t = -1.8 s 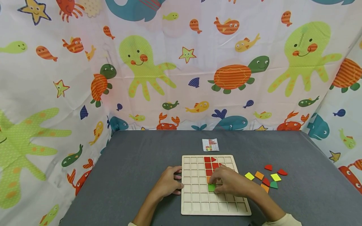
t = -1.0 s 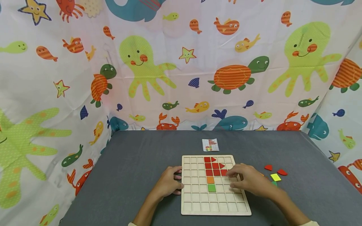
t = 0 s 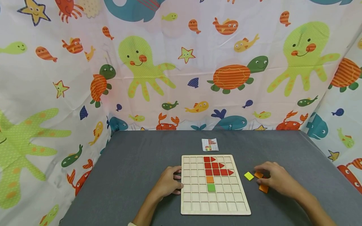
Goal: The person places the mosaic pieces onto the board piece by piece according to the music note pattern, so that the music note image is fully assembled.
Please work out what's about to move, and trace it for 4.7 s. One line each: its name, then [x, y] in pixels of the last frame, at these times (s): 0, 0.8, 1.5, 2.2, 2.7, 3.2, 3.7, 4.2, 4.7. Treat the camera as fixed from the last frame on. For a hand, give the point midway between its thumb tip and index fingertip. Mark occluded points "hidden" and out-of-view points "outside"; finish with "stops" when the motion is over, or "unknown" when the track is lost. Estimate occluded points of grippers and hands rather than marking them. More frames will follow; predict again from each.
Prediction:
orange square tile: [259, 175] [259, 176] [238, 181] [219, 190] [213, 195] stops
right hand: [254, 175] [258, 175] [237, 182] [217, 190] [213, 195] [212, 198] [219, 192] [237, 184] [254, 180]

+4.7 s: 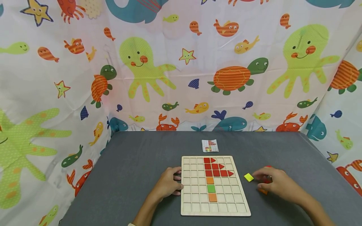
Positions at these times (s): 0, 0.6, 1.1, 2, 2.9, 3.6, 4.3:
red quarter-circle tile: [266, 181] [266, 181] [267, 185] [253, 188] [224, 198] [215, 202] [214, 206]
right hand: [254, 181] [265, 182] [263, 185] [249, 189] [221, 199] [212, 203] [214, 204]

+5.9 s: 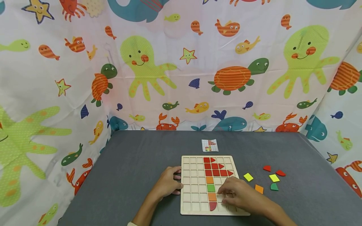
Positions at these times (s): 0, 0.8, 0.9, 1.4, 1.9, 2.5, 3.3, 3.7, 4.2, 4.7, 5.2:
yellow square tile: [248, 177] [248, 177] [248, 177] [248, 177] [248, 180] [250, 183] [240, 183] [226, 187] [210, 197] [205, 201] [205, 205]
right hand: [219, 198] [238, 183] [240, 181] [246, 180] [246, 181] [249, 184] [239, 184] [225, 189] [210, 198] [205, 203] [204, 205]

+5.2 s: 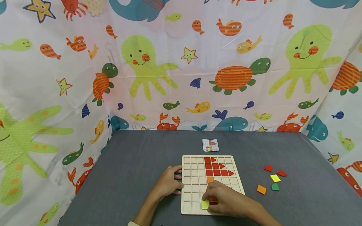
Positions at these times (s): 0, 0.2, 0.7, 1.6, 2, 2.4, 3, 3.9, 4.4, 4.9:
yellow square tile: [275, 178] [275, 178] [275, 178] [275, 178] [275, 178] [275, 178] [275, 179] [266, 172] [249, 171] [233, 176]
right hand: [205, 205] [205, 207] [210, 194] [246, 168] [262, 166] [270, 170] [274, 175] [265, 172] [248, 172] [232, 177]

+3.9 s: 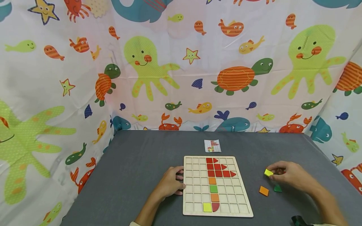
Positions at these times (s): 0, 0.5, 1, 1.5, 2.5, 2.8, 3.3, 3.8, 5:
yellow square tile: [269, 173] [251, 172] [235, 177] [224, 184] [207, 196] stops
right hand: [268, 173] [250, 173] [234, 178] [224, 184] [206, 196] [206, 197] [207, 195] [223, 188] [259, 183]

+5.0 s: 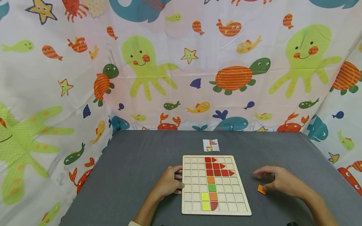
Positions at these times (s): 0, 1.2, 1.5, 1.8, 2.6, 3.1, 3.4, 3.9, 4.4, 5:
orange square tile: [262, 190] [261, 187] [256, 185] [249, 183] [223, 186] [208, 188] [201, 192] [197, 195] stops
right hand: [257, 181] [260, 186] [255, 185] [248, 184] [222, 186] [208, 188] [201, 193] [197, 196] [195, 197] [206, 190]

